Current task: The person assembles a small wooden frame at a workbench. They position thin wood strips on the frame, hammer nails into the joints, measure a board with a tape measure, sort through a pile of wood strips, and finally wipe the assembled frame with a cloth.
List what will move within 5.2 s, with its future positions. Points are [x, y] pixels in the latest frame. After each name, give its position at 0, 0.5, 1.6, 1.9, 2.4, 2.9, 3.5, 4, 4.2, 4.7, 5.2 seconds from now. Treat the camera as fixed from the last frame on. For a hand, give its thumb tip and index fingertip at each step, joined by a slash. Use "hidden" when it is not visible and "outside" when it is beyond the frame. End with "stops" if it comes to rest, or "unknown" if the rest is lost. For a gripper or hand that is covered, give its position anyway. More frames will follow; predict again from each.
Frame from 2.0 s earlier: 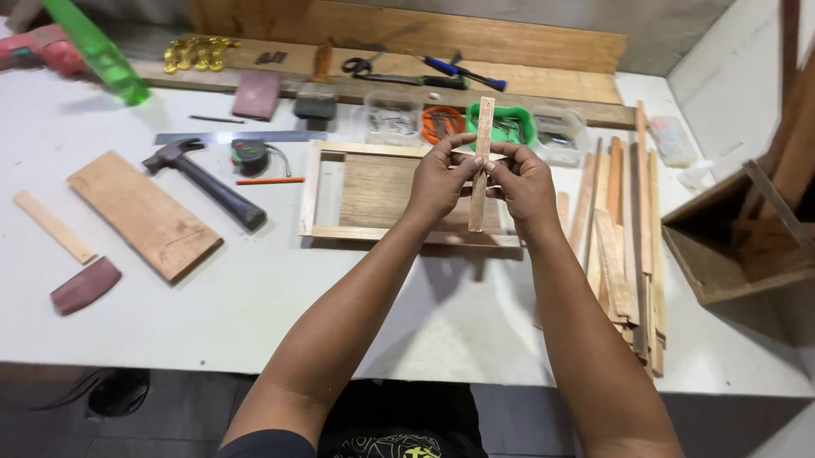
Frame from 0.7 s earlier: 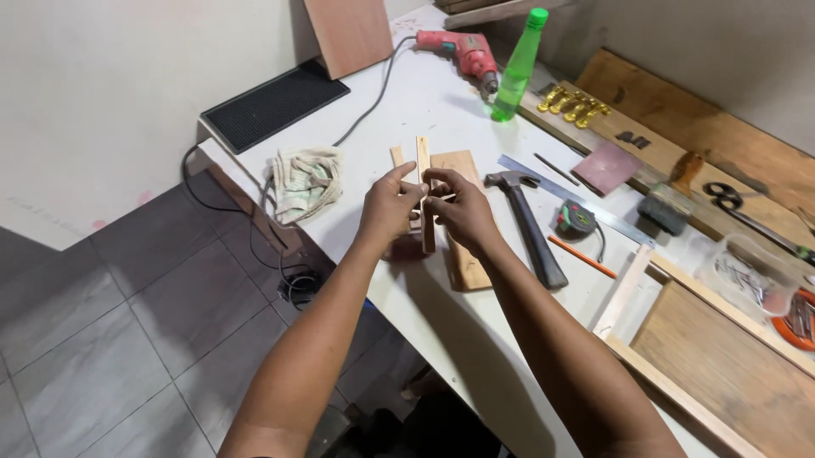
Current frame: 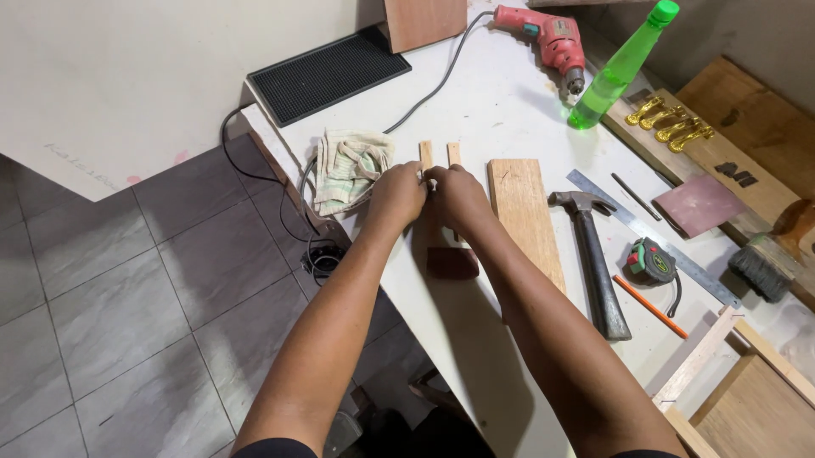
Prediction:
thin wood strip: [456, 168] [456, 168] [461, 177] [472, 178] [531, 195] [521, 233] [520, 234] [533, 231] [533, 231] [523, 222] [520, 217]
folded maroon sandpaper: [452, 263] [452, 263] [452, 263] [452, 263] [452, 263] [452, 263] [452, 263] [462, 249] [466, 251] [523, 237] [520, 240]
left hand: [425, 184]/[418, 165] [446, 229]/[440, 207] [469, 205]/[462, 198] [488, 211]/[475, 191] [541, 237]/[532, 211] [526, 260]/[520, 237] [520, 256]/[516, 224] [458, 267]/[455, 247] [464, 268]/[462, 248] [525, 253]/[514, 210] [520, 269]/[516, 212]
right hand: [435, 192]/[427, 176] [459, 236]/[452, 214] [485, 216]/[482, 183] [499, 211]/[494, 184] [547, 225]/[542, 204] [529, 248]/[533, 229] [527, 245]/[529, 225] [469, 270]/[467, 244] [475, 268]/[479, 251] [543, 254]/[530, 232] [551, 275]/[528, 243]

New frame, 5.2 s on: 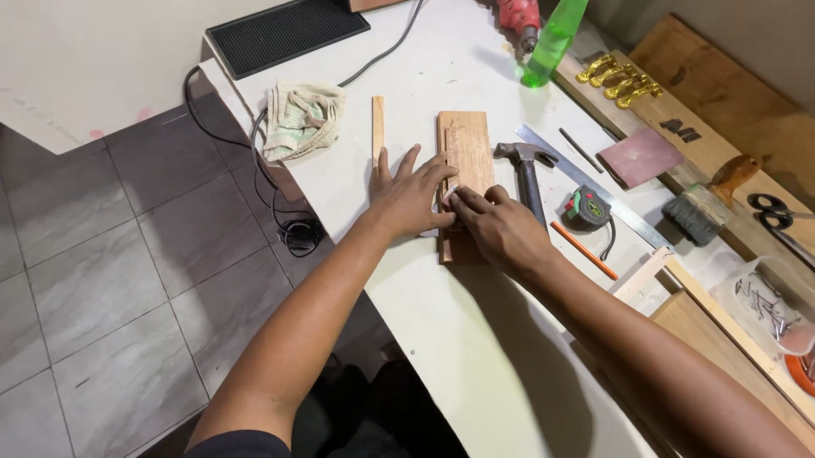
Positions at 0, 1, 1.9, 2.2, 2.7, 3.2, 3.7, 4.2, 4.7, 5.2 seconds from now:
folded maroon sandpaper: [452, 197] [446, 175] [446, 157] [450, 188] [446, 129] [448, 187] [448, 135] [447, 146] [451, 170] [442, 126]
left hand: [451, 225]/[451, 171] [449, 216]/[428, 158] [451, 221]/[429, 162] [449, 215]/[431, 160] [457, 221]/[432, 159] [449, 218]/[430, 161] [466, 223]/[432, 153] [461, 213]/[442, 151] [456, 212]/[443, 155] [467, 222]/[433, 147]
right hand: [475, 228]/[454, 197] [466, 202]/[447, 177] [465, 186]/[449, 155] [474, 216]/[454, 186] [463, 158]/[452, 131] [463, 209]/[448, 184] [469, 169]/[451, 140] [465, 193]/[446, 156] [470, 198]/[452, 170] [465, 159]/[447, 131]

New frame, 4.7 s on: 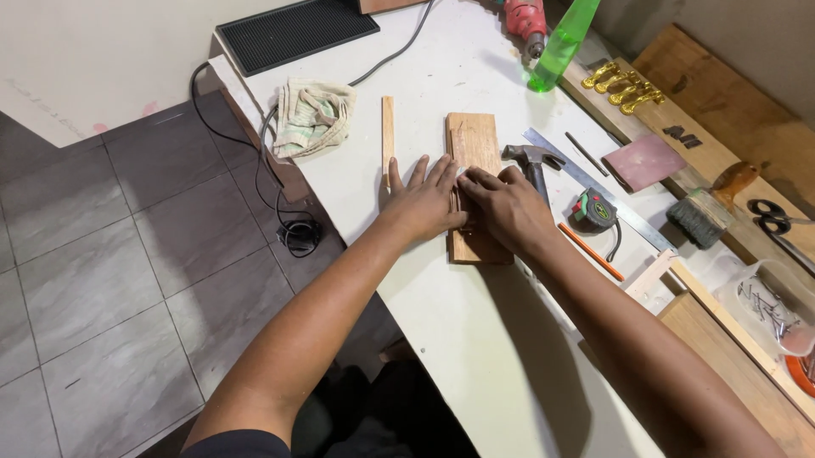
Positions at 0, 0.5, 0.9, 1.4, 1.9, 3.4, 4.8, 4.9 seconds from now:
folded maroon sandpaper: [463, 178] [455, 137] [466, 184] [459, 164] [461, 207] [461, 170] [459, 206] [467, 197]
left hand: [463, 219]/[451, 161] [475, 229]/[441, 153] [469, 193]/[464, 163] [447, 166]/[466, 155] [444, 169]/[463, 156] [452, 165]/[470, 157] [439, 169]/[458, 152] [459, 168]/[457, 149]
right hand: [479, 205]/[460, 177] [473, 165]/[455, 137] [487, 213]/[467, 193] [478, 186]/[456, 166] [490, 230]/[457, 210] [481, 194]/[457, 172] [485, 232]/[457, 208] [494, 220]/[470, 194]

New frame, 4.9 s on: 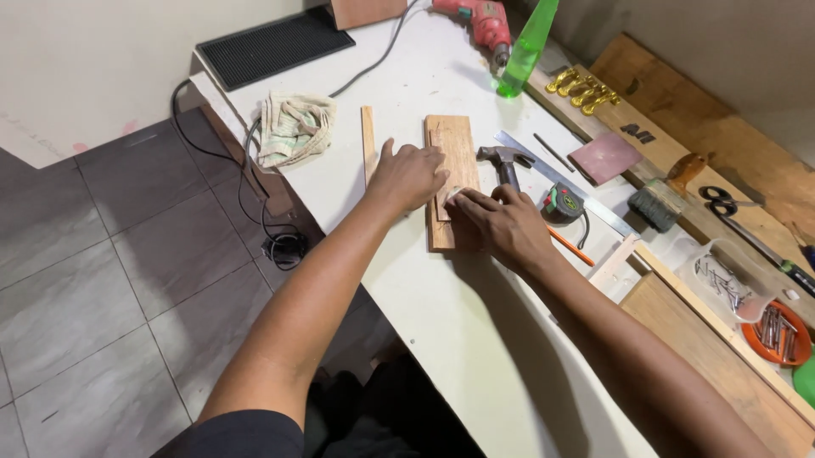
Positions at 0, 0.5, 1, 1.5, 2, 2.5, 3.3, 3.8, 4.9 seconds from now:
thin wood strip: [441, 176] [442, 181] [446, 176] [446, 174] [445, 170] [446, 181] [443, 159] [445, 163] [449, 165]
folded maroon sandpaper: [452, 198] [458, 188] [463, 190] [467, 193] [471, 195] [449, 190] [444, 172] [438, 173] [443, 154]
left hand: [443, 171]/[440, 154] [449, 181]/[435, 155] [441, 178]/[436, 161] [440, 175]/[438, 157] [451, 181]/[452, 160] [437, 190]/[441, 180] [445, 193]/[439, 157] [444, 201]/[431, 152] [453, 204]/[436, 144]
right hand: [478, 220]/[455, 196] [455, 204]/[458, 180] [448, 205]/[450, 175] [447, 205]/[451, 175] [479, 206]/[486, 193] [467, 214]/[455, 186] [453, 191]/[444, 166] [452, 196]/[444, 171] [464, 175]/[446, 151]

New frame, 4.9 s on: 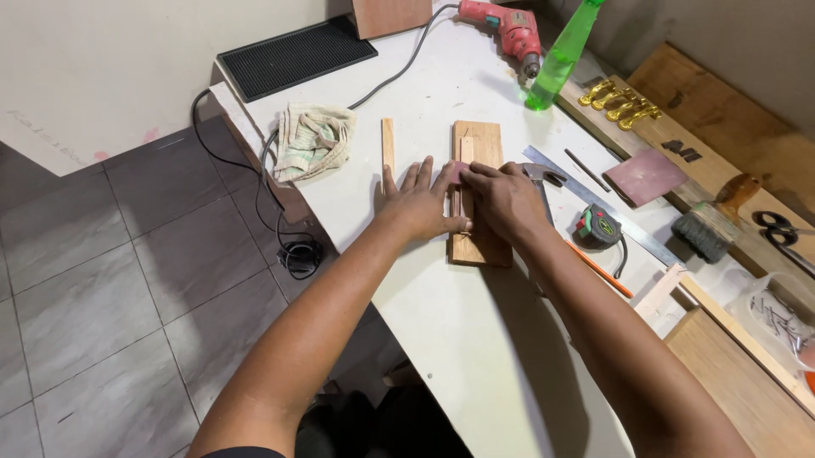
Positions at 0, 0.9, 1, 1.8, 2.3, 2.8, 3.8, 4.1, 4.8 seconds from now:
folded maroon sandpaper: [460, 173] [462, 160] [459, 176] [460, 174] [479, 173] [478, 201] [488, 179] [463, 190] [461, 176]
left hand: [471, 226]/[453, 162] [477, 227]/[441, 160] [468, 225]/[440, 162] [469, 221]/[451, 162] [468, 176]/[469, 148] [460, 179]/[479, 167] [476, 176]/[471, 189] [463, 233]/[461, 166] [467, 230]/[450, 161]
right hand: [483, 196]/[464, 170] [481, 181]/[470, 158] [481, 196]/[467, 172] [481, 199]/[468, 172] [496, 173]/[483, 169] [493, 201]/[487, 191] [497, 173]/[488, 173] [483, 205]/[469, 184] [478, 203]/[467, 172]

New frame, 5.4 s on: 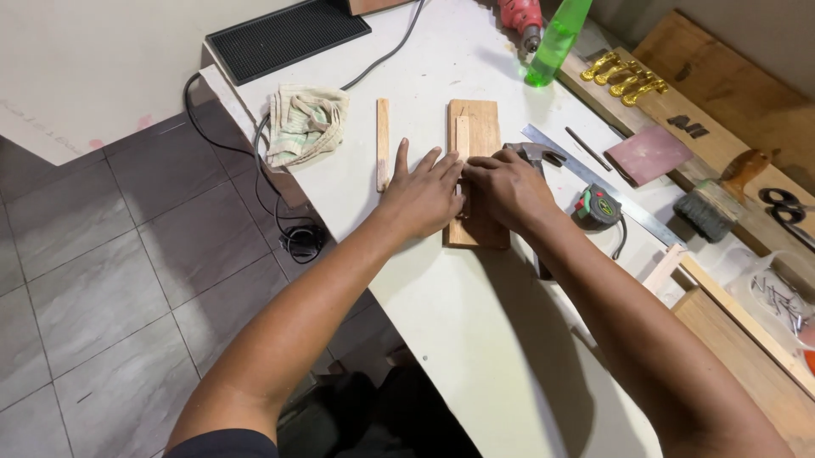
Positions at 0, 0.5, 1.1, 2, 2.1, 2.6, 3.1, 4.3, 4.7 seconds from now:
folded maroon sandpaper: [465, 169] [463, 183] [471, 130] [467, 179] [469, 167] [466, 125] [467, 171] [466, 127] [463, 173]
left hand: [456, 196]/[456, 159] [451, 209]/[455, 174] [441, 152]/[460, 129] [434, 198]/[460, 171] [437, 185]/[462, 156] [439, 136]/[460, 116] [442, 188]/[461, 161] [443, 143]/[459, 119] [439, 194]/[454, 165]
right hand: [477, 187]/[464, 167] [483, 201]/[467, 178] [488, 152]/[473, 129] [488, 198]/[470, 171] [488, 184]/[471, 159] [489, 142]/[468, 122] [486, 194]/[470, 166] [490, 145]/[469, 122] [480, 199]/[466, 169]

